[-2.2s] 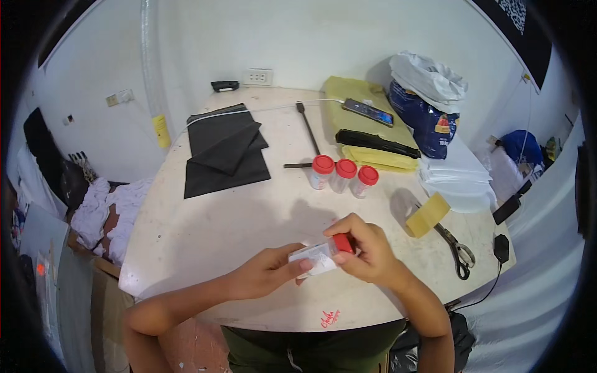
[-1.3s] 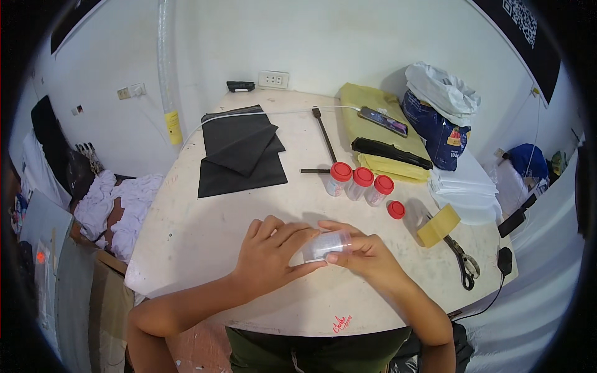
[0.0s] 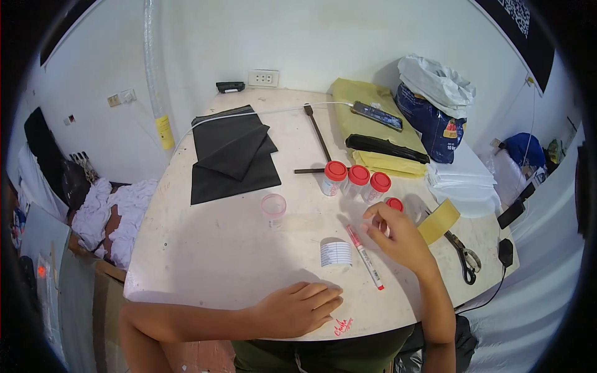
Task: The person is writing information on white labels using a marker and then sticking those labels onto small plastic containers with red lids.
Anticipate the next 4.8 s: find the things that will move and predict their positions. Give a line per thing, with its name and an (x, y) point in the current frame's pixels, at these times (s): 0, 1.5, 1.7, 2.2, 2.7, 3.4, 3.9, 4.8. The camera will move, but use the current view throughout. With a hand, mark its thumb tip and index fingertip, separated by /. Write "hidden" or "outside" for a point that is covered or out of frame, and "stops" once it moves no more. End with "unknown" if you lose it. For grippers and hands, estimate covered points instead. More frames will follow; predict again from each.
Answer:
white lined label: (336, 254) (336, 254) (336, 254) (336, 254) (336, 254) (326, 261) (315, 266) (295, 268)
white marker with red end: (368, 264) (308, 312) (380, 333) (402, 348) (423, 361) (368, 289) (390, 268) (360, 265)
translucent red marker cap: (354, 235) (258, 327) (324, 341) hidden hidden hidden (262, 241) (262, 241)
left hand: (328, 321)/(341, 299) (262, 342)/(248, 331) (317, 341)/(302, 333) outside (329, 372)/(323, 359) (267, 277)/(274, 255) (330, 326)/(330, 296) (317, 324)/(325, 299)
right hand: (369, 229)/(370, 219) (476, 281)/(456, 306) (367, 354)/(350, 345) outside (348, 370)/(364, 369) (348, 300)/(359, 287) (368, 273)/(363, 266) (308, 269)/(329, 265)

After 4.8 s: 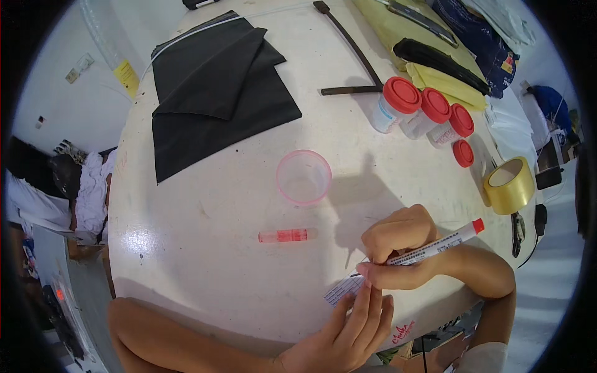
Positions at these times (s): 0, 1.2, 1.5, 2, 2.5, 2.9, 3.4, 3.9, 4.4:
white marker with red end: (429, 250) (425, 266) (427, 264) (430, 264) (429, 261) (435, 260) (435, 261) (437, 262) (442, 264)
left hand: (370, 334)/(382, 302) (364, 334)/(378, 305) (364, 333)/(378, 305) (366, 330)/(377, 303) (361, 326)/(375, 304) (363, 326)/(378, 305) stops
right hand: (361, 266)/(395, 263) (356, 268)/(391, 266) (356, 267)/(384, 265) (357, 268)/(372, 263) (358, 264)/(376, 262) (366, 263)/(380, 258) (363, 269)/(368, 256) (363, 267)/(368, 256) (368, 265)/(381, 257)

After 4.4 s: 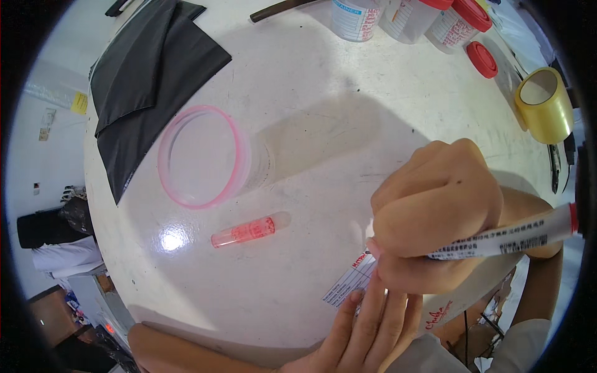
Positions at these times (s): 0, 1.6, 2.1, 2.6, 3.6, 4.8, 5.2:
white lined label: (360, 273) (367, 261) (380, 248) (373, 257) stops
white marker with red end: (490, 242) (461, 240) (484, 219) (483, 223) (474, 229) (473, 230) (482, 222)
left hand: (390, 311)/(403, 282) (391, 321)/(403, 286) (402, 310)/(406, 275) (393, 326)/(404, 284) stops
right hand: (375, 249)/(391, 243) (379, 281)/(398, 267) (387, 243)/(428, 242) (389, 240)/(431, 239) (381, 243)/(427, 242) (378, 239)/(429, 238) (385, 236)/(435, 236)

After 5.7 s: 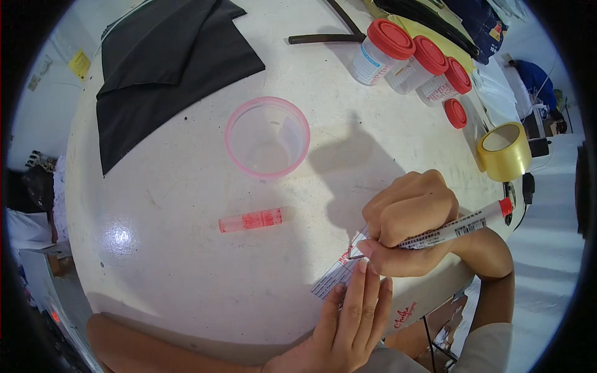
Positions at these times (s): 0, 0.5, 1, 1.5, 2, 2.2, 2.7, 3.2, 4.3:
white marker with red end: (443, 233) (443, 233) (447, 236) (448, 235) (448, 232) (451, 234) (451, 232) (451, 231) (454, 226)
left hand: (372, 324)/(375, 284) (363, 321)/(376, 286) (362, 320)/(375, 287) (362, 318)/(374, 285) (363, 317)/(375, 285) (364, 317)/(374, 285) (362, 317)/(375, 286) (361, 316)/(373, 286) (370, 313)/(377, 282)
right hand: (364, 239)/(408, 240) (366, 239)/(410, 238) (366, 241)/(410, 239) (369, 240)/(412, 238) (371, 238)/(416, 236) (371, 238)/(416, 236) (374, 234)/(416, 235) (375, 229)/(417, 232) (377, 226)/(418, 229)

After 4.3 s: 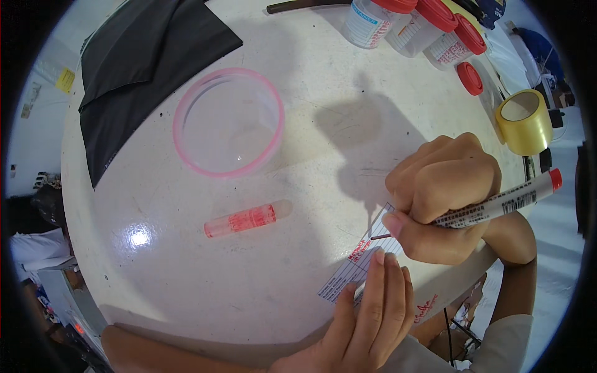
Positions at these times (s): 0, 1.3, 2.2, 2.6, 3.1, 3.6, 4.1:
white marker with red end: (481, 212) (481, 208) (485, 206) (485, 202) (487, 202) (487, 198) (488, 195)
right hand: (393, 213)/(440, 215) (399, 208)/(443, 213) (399, 203)/(446, 209) (401, 202)/(446, 206) (405, 201)/(448, 204) (406, 199)/(448, 202) (409, 194)/(450, 199)

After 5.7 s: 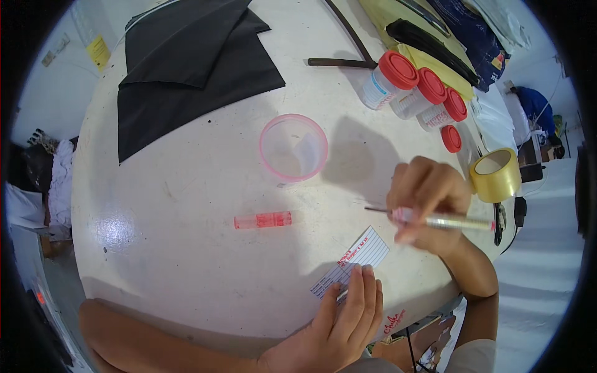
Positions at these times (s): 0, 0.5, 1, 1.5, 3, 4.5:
white lined label: (351, 262) (347, 265) (344, 269) (344, 273) (347, 272) (343, 275)
white marker with red end: (440, 220) (435, 252) (432, 256) (431, 258) (435, 249) (439, 254)
left hand: (354, 322)/(368, 286) (353, 324)/(365, 286) (354, 323)/(369, 286) (344, 315)/(361, 287) (350, 315)/(364, 289) (355, 317)/(362, 287)
right hand: (384, 251)/(415, 219) (360, 264)/(392, 260) (359, 261)/(393, 259) (358, 260)/(391, 260) (361, 259)/(394, 257) (363, 256)/(397, 257)

